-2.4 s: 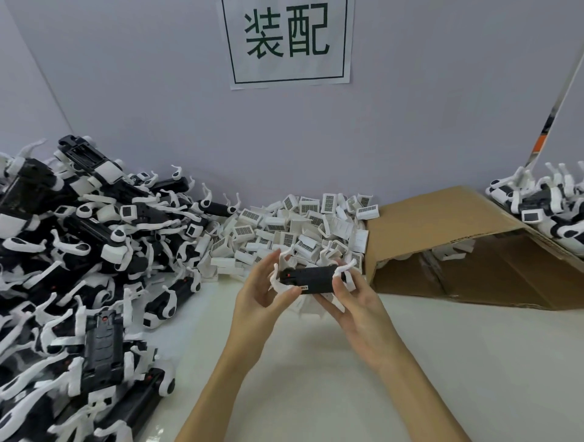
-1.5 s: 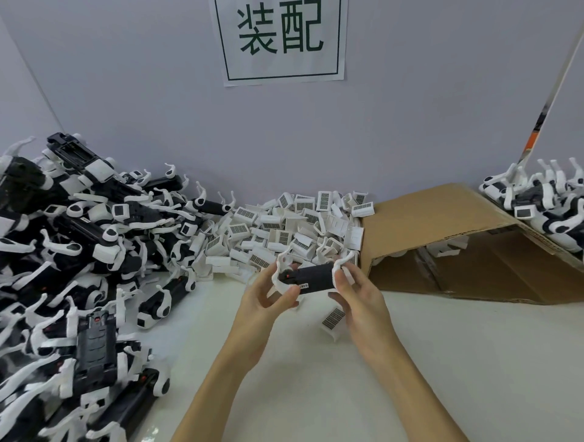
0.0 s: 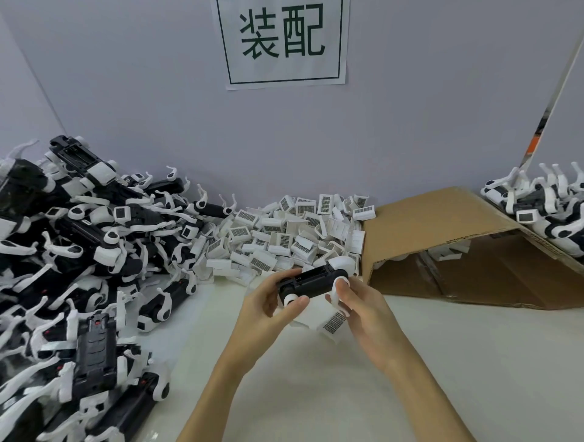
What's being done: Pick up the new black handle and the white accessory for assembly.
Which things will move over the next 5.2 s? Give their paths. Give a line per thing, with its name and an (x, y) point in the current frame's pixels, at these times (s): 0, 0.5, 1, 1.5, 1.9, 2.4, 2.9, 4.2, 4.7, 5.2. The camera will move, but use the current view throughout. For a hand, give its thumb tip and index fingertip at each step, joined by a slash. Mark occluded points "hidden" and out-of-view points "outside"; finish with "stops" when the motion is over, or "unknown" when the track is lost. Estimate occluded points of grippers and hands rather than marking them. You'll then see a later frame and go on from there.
black handle with white legs: (313, 282) (316, 287) (313, 298) (309, 287) (313, 289) (307, 290) (313, 292) (311, 274) (275, 291) (286, 291)
white slotted cover: (334, 324) (334, 324) (334, 324) (334, 324) (334, 324) (334, 324) (334, 324) (334, 324) (334, 324) (330, 301)
left hand: (306, 296)/(302, 269) (332, 316)/(312, 265) (291, 273)/(292, 270) (319, 308)/(299, 257) (322, 305)/(304, 258) (313, 297)/(304, 265) (308, 298)/(298, 262) (294, 272)/(294, 279) (259, 275)/(278, 278) (275, 293)/(277, 275)
right hand: (334, 275)/(333, 300) (323, 277)/(316, 280) (317, 290)/(299, 298) (303, 308)/(308, 276) (312, 306)/(310, 273) (312, 309)/(302, 274) (303, 304)/(310, 269) (327, 281)/(328, 271) (328, 296)/(319, 282) (334, 299)/(325, 290)

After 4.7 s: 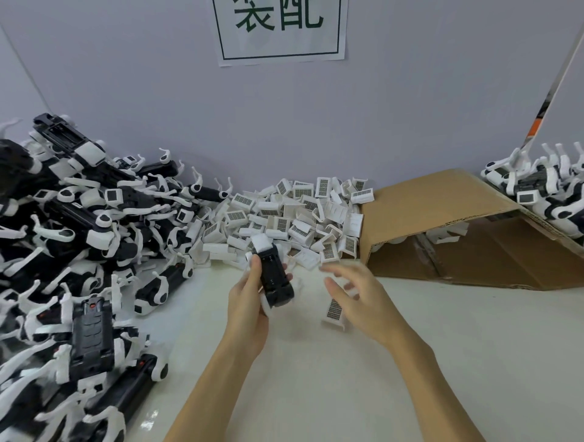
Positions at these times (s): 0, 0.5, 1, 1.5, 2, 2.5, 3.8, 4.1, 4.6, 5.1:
black handle with white legs: (273, 273) (284, 274) (308, 277) (307, 277) (306, 277) (314, 282) (300, 274) (300, 277) (296, 283) (299, 276)
white slotted cover: (335, 313) (328, 282) (323, 271) (333, 274) (338, 263) (322, 274) (306, 276) (304, 280) (300, 276) (310, 274)
left hand: (256, 258)/(276, 260) (273, 276)/(275, 258) (295, 277)/(301, 259) (299, 278)/(303, 258) (297, 278)/(303, 258) (299, 275)/(317, 264) (297, 283)/(294, 249) (295, 283)/(293, 251) (282, 261)/(278, 250) (312, 278)/(294, 246)
right hand: (326, 279)/(317, 265) (332, 281)/(323, 272) (327, 269)/(322, 260) (342, 263)/(333, 254) (324, 272)/(330, 258) (316, 272)/(318, 275) (310, 283)/(309, 265) (307, 283)/(307, 267) (300, 296)/(302, 262) (307, 291)/(306, 267)

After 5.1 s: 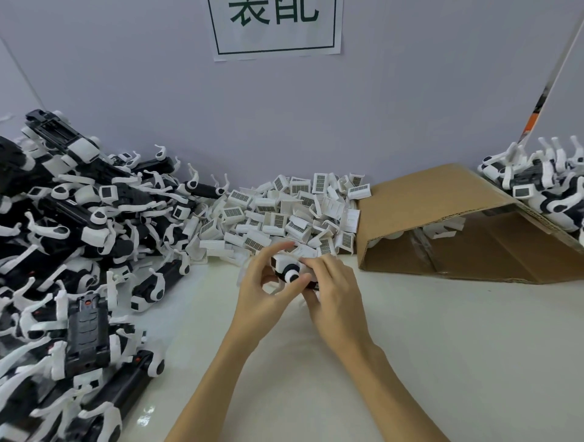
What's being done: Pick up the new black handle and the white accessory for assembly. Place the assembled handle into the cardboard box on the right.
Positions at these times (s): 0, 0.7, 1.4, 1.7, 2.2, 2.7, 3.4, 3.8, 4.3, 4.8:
black handle with white legs: (295, 272) (315, 263) (315, 264) (309, 274) (307, 270) (300, 270) (289, 266) (347, 211) hidden hidden
white slotted cover: (306, 269) hidden hidden hidden (320, 268) (306, 264) (291, 259) hidden hidden hidden
left hand: (308, 273)/(290, 242) (299, 277)/(298, 255) (289, 279)/(304, 259) (305, 270)/(302, 256) (317, 277)/(302, 253) (291, 267)/(278, 239) (272, 257)/(276, 256) (230, 246)/(252, 247) (239, 264)/(242, 259) (186, 281)/(162, 267)
right hand: (304, 286)/(302, 262) (307, 272)/(313, 251) (307, 280)/(317, 253) (318, 287)/(311, 260) (316, 282)/(314, 255) (303, 281)/(312, 258) (313, 268)/(307, 260) (371, 207)/(346, 223) (325, 251)/(301, 257) (321, 264)/(302, 265)

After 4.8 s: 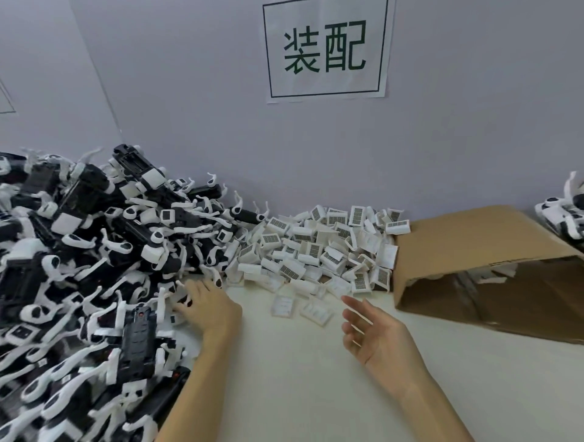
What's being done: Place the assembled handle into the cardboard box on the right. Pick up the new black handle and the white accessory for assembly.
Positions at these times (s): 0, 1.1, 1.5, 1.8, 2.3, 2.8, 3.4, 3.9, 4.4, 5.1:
black handle with white legs: (196, 296) (361, 304) (353, 311) (356, 304) (348, 315) (349, 299) (352, 298) (358, 307) (352, 303) (347, 311)
left hand: (223, 302)/(203, 286) (347, 301)/(332, 284) (330, 292)/(332, 293) (337, 300)/(328, 281) (322, 285)/(320, 287) (328, 290)/(332, 281) (334, 295)/(321, 269) (341, 292)/(350, 279) (347, 307)/(339, 277) (318, 286)/(331, 300)
right hand: (356, 301)/(337, 300) (385, 284)/(367, 292) (370, 288)/(364, 320) (370, 294)/(362, 294) (373, 296)/(364, 310) (372, 293)/(371, 282) (367, 306)/(360, 284) (351, 318)/(351, 290) (349, 315)/(360, 279) (361, 296)/(350, 313)

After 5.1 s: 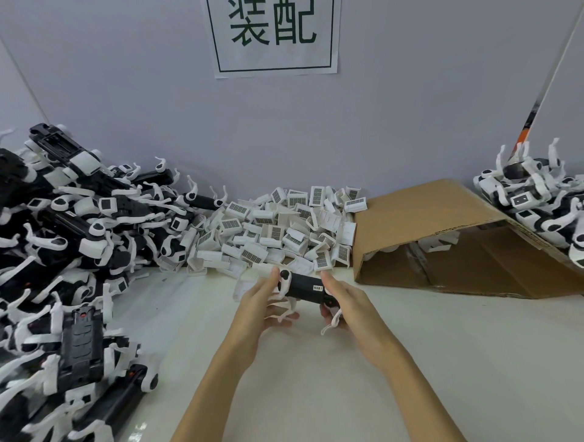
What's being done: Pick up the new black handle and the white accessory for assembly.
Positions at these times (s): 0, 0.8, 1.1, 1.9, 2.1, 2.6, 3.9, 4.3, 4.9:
black handle with white legs: (306, 288) (244, 260) (234, 256) (256, 267) (289, 284) (302, 296) (307, 284) (301, 293) (287, 284)
white slotted cover: hidden (277, 294) (278, 302) (328, 286) (330, 270) (311, 285) (313, 287) (306, 293) (295, 280)
left hand: (278, 266)/(293, 280) (230, 255)/(236, 255) (218, 259)/(224, 253) (243, 260)/(249, 261) (265, 268)/(278, 275) (289, 274)/(295, 277) (300, 290)/(292, 266) (297, 291)/(295, 276) (273, 270)/(269, 273)
right hand: (321, 272)/(311, 290) (302, 285)/(293, 271) (282, 313)/(285, 305) (339, 291)/(325, 289) (337, 285)/(325, 271) (307, 283)/(306, 269) (307, 296)/(314, 280) (302, 299)/(311, 285) (303, 296)/(299, 269)

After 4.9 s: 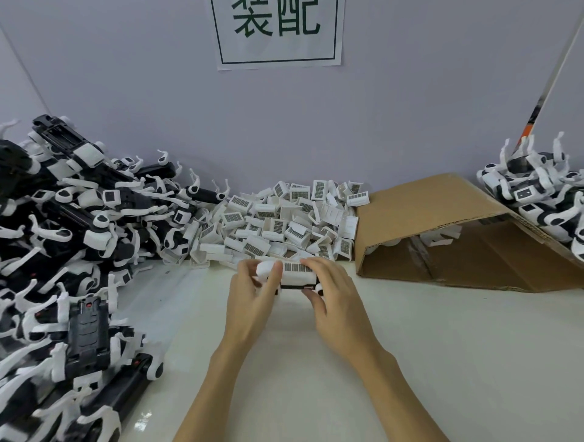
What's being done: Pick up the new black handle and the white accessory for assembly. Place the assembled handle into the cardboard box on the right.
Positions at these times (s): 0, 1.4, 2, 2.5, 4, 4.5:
black handle with white legs: (290, 276) (317, 268) (393, 175) hidden hidden hidden
black handle with white legs: hidden hidden hidden hidden (221, 241) (316, 269)
left hand: (276, 262)/(272, 265) (324, 283)/(305, 248) (272, 262)/(276, 252) (273, 274)/(277, 272) (226, 249)/(219, 263) (324, 284)/(288, 246)
right hand: (305, 288)/(302, 261) (321, 283)/(323, 259) (410, 167)/(392, 168) (322, 266)/(306, 267) (326, 274)/(315, 272) (344, 253)/(337, 244)

